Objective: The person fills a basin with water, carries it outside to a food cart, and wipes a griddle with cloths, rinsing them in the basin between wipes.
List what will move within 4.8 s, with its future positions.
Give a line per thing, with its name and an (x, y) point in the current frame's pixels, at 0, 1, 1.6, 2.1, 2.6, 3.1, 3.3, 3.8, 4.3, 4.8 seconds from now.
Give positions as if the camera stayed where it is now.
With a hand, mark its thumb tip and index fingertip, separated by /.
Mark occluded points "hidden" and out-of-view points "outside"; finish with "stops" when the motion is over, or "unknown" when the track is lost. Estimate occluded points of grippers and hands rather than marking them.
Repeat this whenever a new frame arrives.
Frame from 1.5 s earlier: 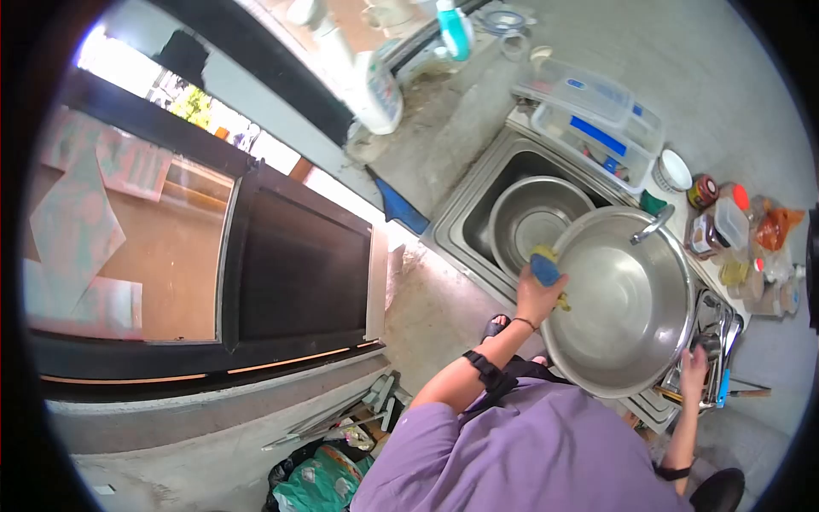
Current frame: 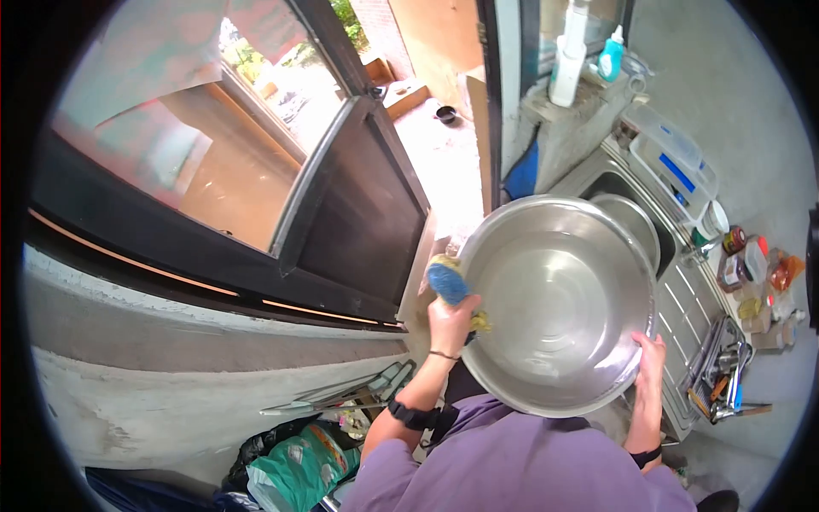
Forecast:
large steel basin: (555, 306) (391, 184) (373, 157) (384, 147) (402, 118) (391, 77) (381, 63) (353, 42) (317, 15) (309, 5)
blue and yellow cloths: (449, 284) (306, 240) (296, 198) (323, 169) (350, 128) (344, 81) (339, 69) (323, 55) (297, 26) (286, 17)
dark door with glass panel: (288, 192) (306, 188) (282, 203) (281, 216) (256, 163) stops
left hand: (474, 297)/(472, 301) (328, 233)/(327, 236) (317, 193)/(314, 196) (335, 163)/(335, 166) (359, 124)/(358, 127) (349, 79)/(350, 83) (345, 68)/(346, 70) (327, 53)/(328, 55) (303, 24)/(305, 26) (289, 16)/(291, 18)
right hand: (636, 334)/(642, 327) (472, 161)/(470, 156) (446, 140)/(446, 138) (457, 135)/(460, 133) (467, 112)/(468, 111) (450, 72)/(451, 70) (431, 57)/(432, 56) (383, 30)/(385, 29) outside outside

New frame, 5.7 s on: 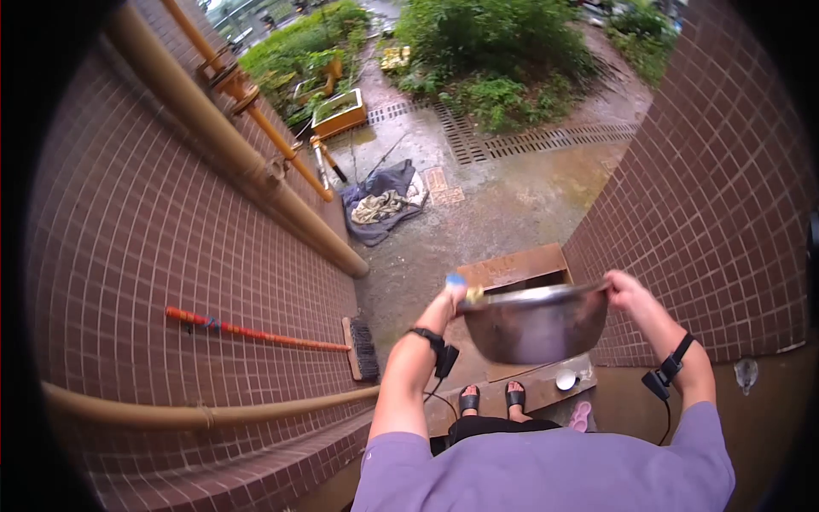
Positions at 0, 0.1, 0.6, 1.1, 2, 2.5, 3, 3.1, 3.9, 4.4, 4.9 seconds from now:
large steel basin: (535, 320) (545, 201) (541, 311) (467, 364) outside outside hidden hidden hidden hidden hidden
blue and yellow cloths: (461, 285) (450, 168) (443, 287) (395, 370) outside outside hidden hidden hidden hidden hidden
left hand: (480, 281)/(485, 284) (466, 222)/(472, 226) (451, 295)/(454, 298) (419, 388)/(416, 389) outside outside unknown
right hand: (606, 269)/(608, 272) (616, 175)/(619, 180) (625, 236)/(623, 242) (542, 262)/(538, 267) outside outside outside unknown

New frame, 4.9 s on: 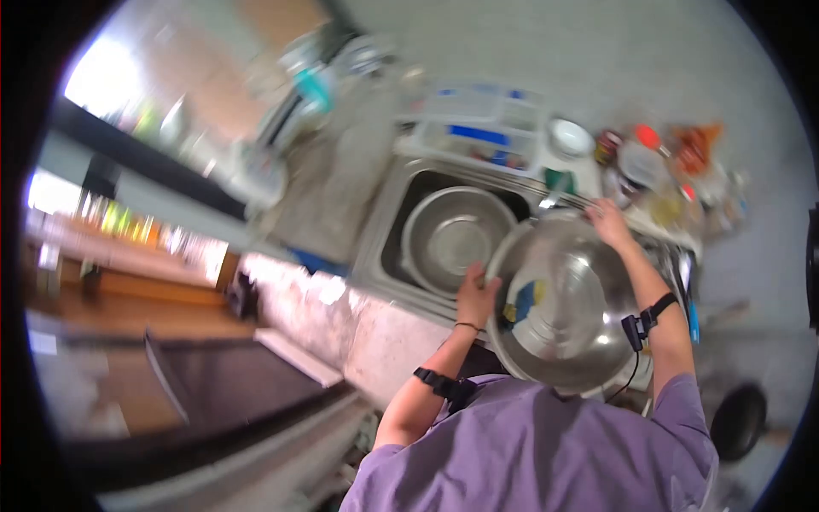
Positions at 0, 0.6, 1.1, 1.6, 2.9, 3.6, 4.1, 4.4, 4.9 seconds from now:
left hand: (494, 280)/(476, 263) (492, 303)/(485, 293) (456, 326)/(449, 311) (277, 392)/(276, 391) (260, 405)/(260, 402) (317, 375)/(316, 362) (406, 281)/(392, 269) (428, 261)/(414, 264) (431, 270)/(428, 273)
right hand: (588, 208)/(592, 203) (570, 182)/(576, 193) (600, 194)/(606, 195) (380, 319)/(387, 305) (237, 263)/(238, 244) (414, 414)/(428, 391) (539, 393)/(554, 375) (544, 390)/(557, 375) (531, 382)/(545, 369)

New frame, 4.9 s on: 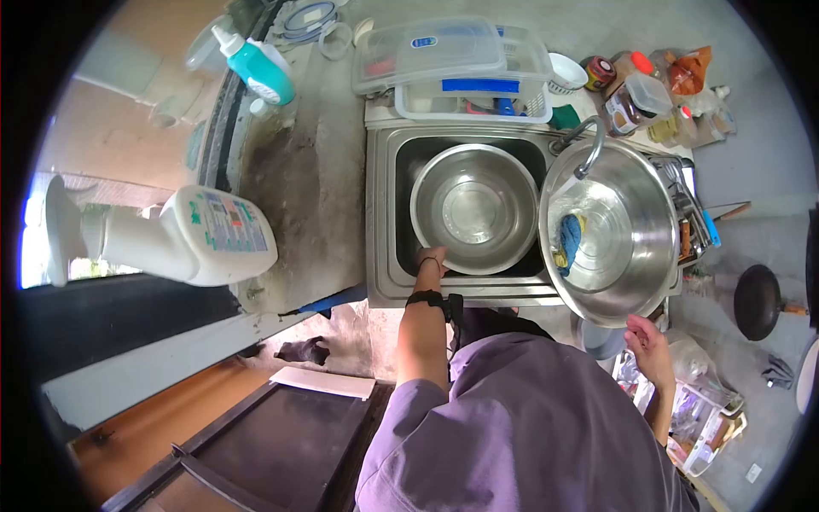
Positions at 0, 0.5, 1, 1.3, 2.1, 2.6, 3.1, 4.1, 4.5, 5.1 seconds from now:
smaller steel basin: (473, 209) (476, 209) (475, 210) (470, 204) (468, 240) (523, 261) (568, 262) (655, 228) (500, 316) (462, 213)
left hand: (445, 245)/(440, 249) (448, 250)/(441, 249) (447, 251)/(444, 245) (439, 252)/(436, 247) (417, 316)/(418, 309) (476, 350)/(469, 340) (621, 342)/(600, 327) (740, 370)/(747, 313) (495, 409)/(422, 400) (440, 235)/(420, 205)
right hand: (627, 336)/(631, 319) (628, 328)/(632, 313) (589, 322)/(604, 292) (602, 322)/(600, 311) (586, 319)/(585, 303) (604, 318)/(587, 303) (603, 310)/(591, 320) (638, 318)/(644, 329) (566, 327)/(550, 331) (601, 288)/(575, 292)

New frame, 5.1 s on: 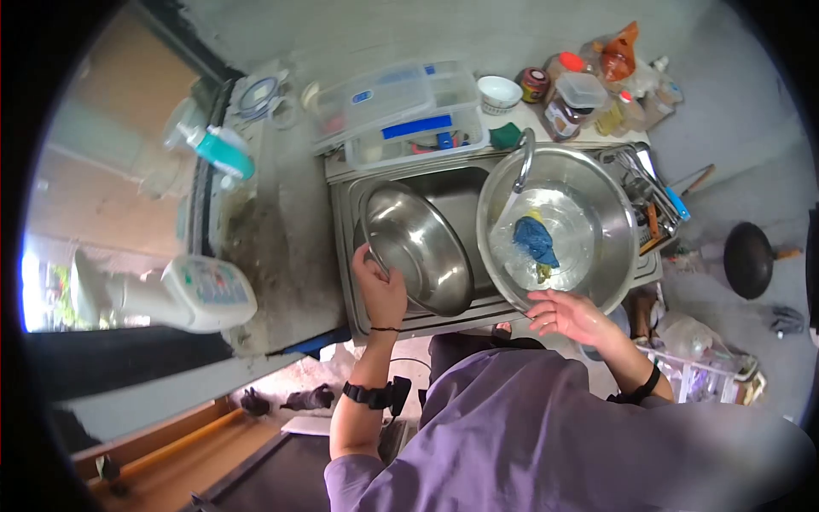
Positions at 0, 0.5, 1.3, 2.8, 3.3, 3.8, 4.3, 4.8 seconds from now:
blue and yellow cloths: (535, 242) (535, 242) (532, 249) (559, 254) (560, 251) (557, 249) (558, 239) (565, 252)
left hand: (394, 271)/(371, 248) (396, 267)/(384, 262) (431, 296)/(418, 288) outside outside outside (379, 493)/(368, 486) (419, 473)/(404, 467)
right hand: (552, 290)/(529, 299) (563, 271)/(559, 254) (545, 261)/(537, 254) (564, 269)/(573, 266) (564, 266)/(570, 264) (565, 266)/(571, 261) (560, 260)/(564, 252) (548, 275)/(538, 234)

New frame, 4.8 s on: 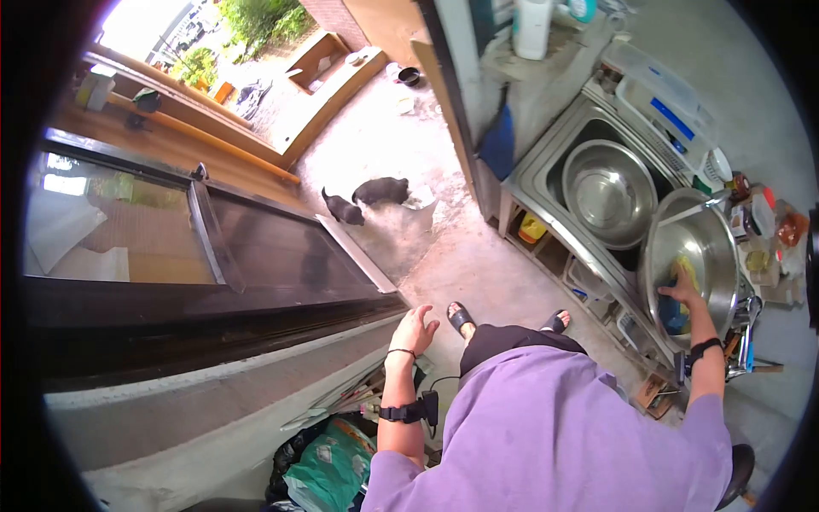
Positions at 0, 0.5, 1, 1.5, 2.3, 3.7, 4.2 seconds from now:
blue and yellow cloths: (678, 294) (685, 269) (670, 261) (677, 275) (677, 275) hidden hidden
left hand: (437, 323)/(429, 306) (508, 324)/(497, 307) (539, 275)/(533, 255) (532, 286)/(524, 266) (503, 390)/(487, 380) (231, 355)/(225, 349) (232, 355)/(228, 348)
right hand: (661, 292)/(677, 262) (664, 285)/(669, 258) (666, 285)/(664, 269) (723, 230)/(722, 226) (707, 199)/(703, 204) (544, 130)/(549, 112) (485, 153)/(484, 138)

